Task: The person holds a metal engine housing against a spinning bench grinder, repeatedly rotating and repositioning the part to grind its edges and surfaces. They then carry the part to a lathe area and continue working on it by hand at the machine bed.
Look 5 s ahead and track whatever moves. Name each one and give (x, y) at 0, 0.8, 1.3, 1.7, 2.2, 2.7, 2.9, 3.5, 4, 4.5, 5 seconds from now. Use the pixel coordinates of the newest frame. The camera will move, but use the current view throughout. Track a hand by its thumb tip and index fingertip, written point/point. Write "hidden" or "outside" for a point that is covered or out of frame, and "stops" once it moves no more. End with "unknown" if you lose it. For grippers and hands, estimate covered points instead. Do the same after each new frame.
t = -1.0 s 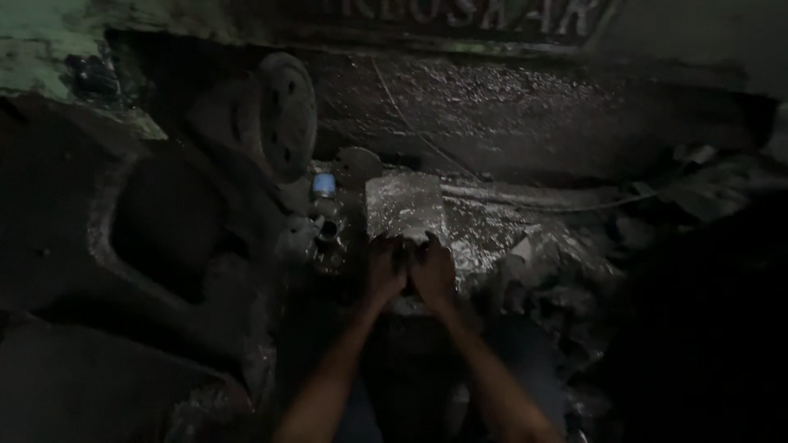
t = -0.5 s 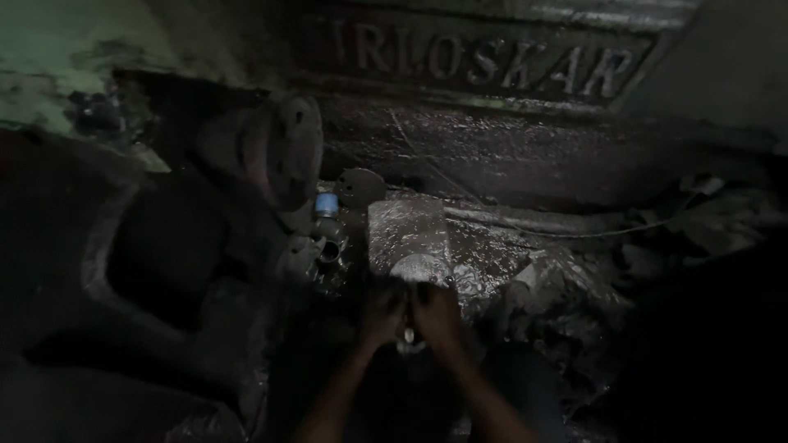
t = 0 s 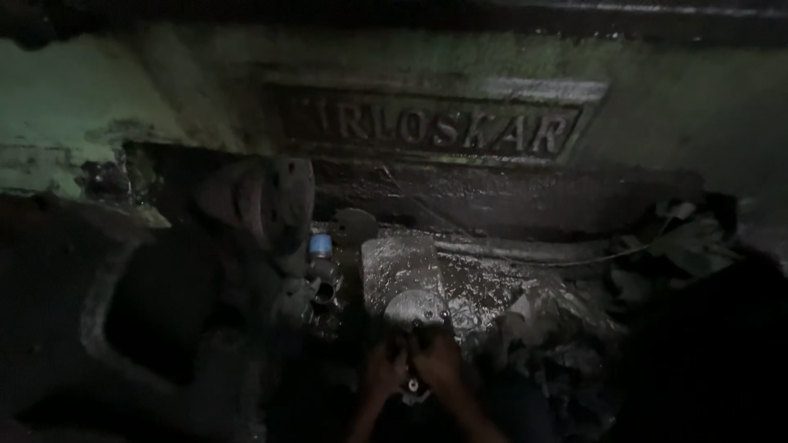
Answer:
small dark metal part: (411, 362) (410, 297) (411, 294) (408, 292) (408, 302) (408, 314) (407, 297) (411, 332) (412, 317) (412, 307) (414, 297)
left hand: (412, 314)/(397, 296) (413, 278)/(403, 280) (414, 279)/(408, 281) (407, 279)/(403, 280) (413, 285)/(405, 282) (410, 292)/(400, 287) (409, 278)/(406, 281) (415, 295)/(400, 288) (414, 289)/(410, 298) (414, 282)/(410, 287) (419, 284)/(414, 288)
right hand: (402, 310)/(412, 306) (408, 278)/(414, 286) (413, 280)/(416, 286) (406, 269)/(414, 274) (403, 284)/(415, 283) (404, 296)/(414, 301) (398, 272)/(412, 274) (411, 298)/(419, 311) (412, 289)/(415, 300) (405, 283)/(422, 283) (409, 270)/(422, 277)

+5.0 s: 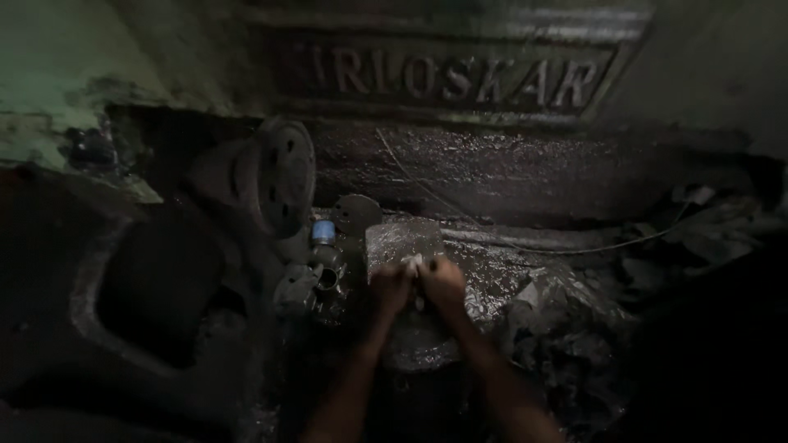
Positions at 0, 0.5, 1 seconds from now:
right hand: (412, 253)/(424, 261) (413, 241)/(427, 239) (407, 248)/(424, 250)

